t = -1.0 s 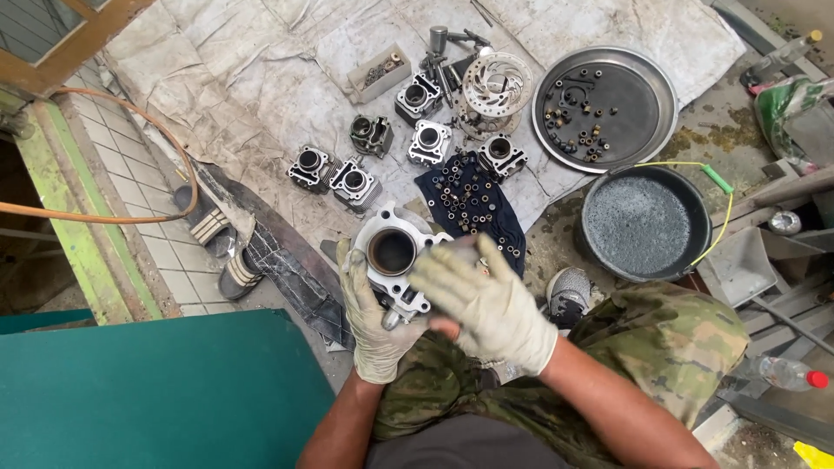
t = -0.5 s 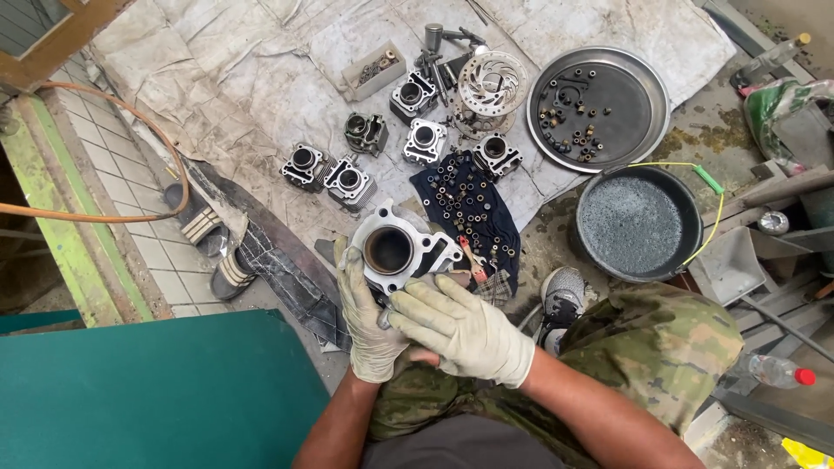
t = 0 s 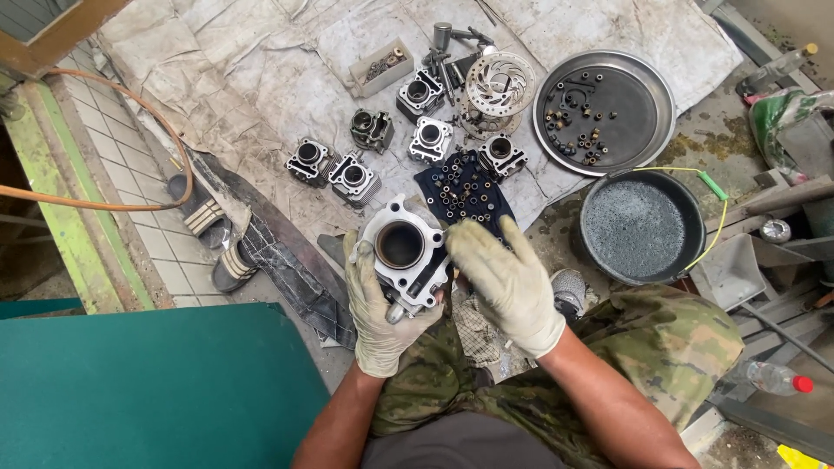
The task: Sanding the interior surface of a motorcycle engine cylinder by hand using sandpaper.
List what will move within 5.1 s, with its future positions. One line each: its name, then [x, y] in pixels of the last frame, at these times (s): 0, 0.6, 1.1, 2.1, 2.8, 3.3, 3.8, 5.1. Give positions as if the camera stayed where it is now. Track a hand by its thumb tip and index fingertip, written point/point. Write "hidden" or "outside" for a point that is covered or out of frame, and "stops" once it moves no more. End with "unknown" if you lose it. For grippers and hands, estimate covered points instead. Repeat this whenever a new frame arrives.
silver engine cylinder block: [404, 255] [403, 255] [406, 256] [399, 256] [424, 259] [427, 260] [410, 264] [404, 275]
dark sandpaper piece: hidden hidden [432, 280] [420, 297] [470, 224] [444, 203] [421, 204] [404, 213]
left hand: [443, 292]/[366, 241] [436, 292]/[365, 247] [409, 292]/[358, 243] [362, 285]/[319, 231] [423, 237]/[423, 212] [418, 245]/[424, 215] [401, 247]/[405, 219] [401, 263]/[389, 189]
right hand: [461, 275]/[453, 246] [422, 348]/[405, 295] [456, 291]/[434, 276] [454, 317]/[418, 297] [492, 248]/[473, 228] [455, 275]/[444, 217] [433, 265]/[427, 212] [425, 291]/[409, 219]

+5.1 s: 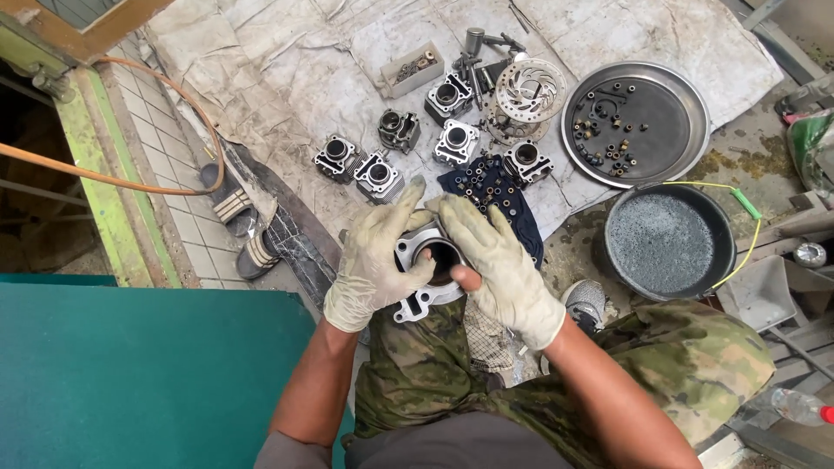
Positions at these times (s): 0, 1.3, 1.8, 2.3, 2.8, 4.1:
silver engine cylinder block: [430, 267] [431, 269] [432, 258] [438, 253] [428, 260] [402, 251]
dark sandpaper piece: [435, 206] [442, 209] [452, 246] [462, 282] hidden [585, 205]
left hand: [428, 255]/[422, 182] [427, 257]/[424, 184] [420, 243]/[418, 196] [418, 240]/[412, 203] [444, 274]/[419, 221] [419, 259]/[378, 219]
right hand: [451, 283]/[439, 213] [448, 300]/[442, 225] [449, 289]/[453, 227] [463, 323]/[436, 301] [481, 275]/[460, 240] [596, 209]/[589, 186]

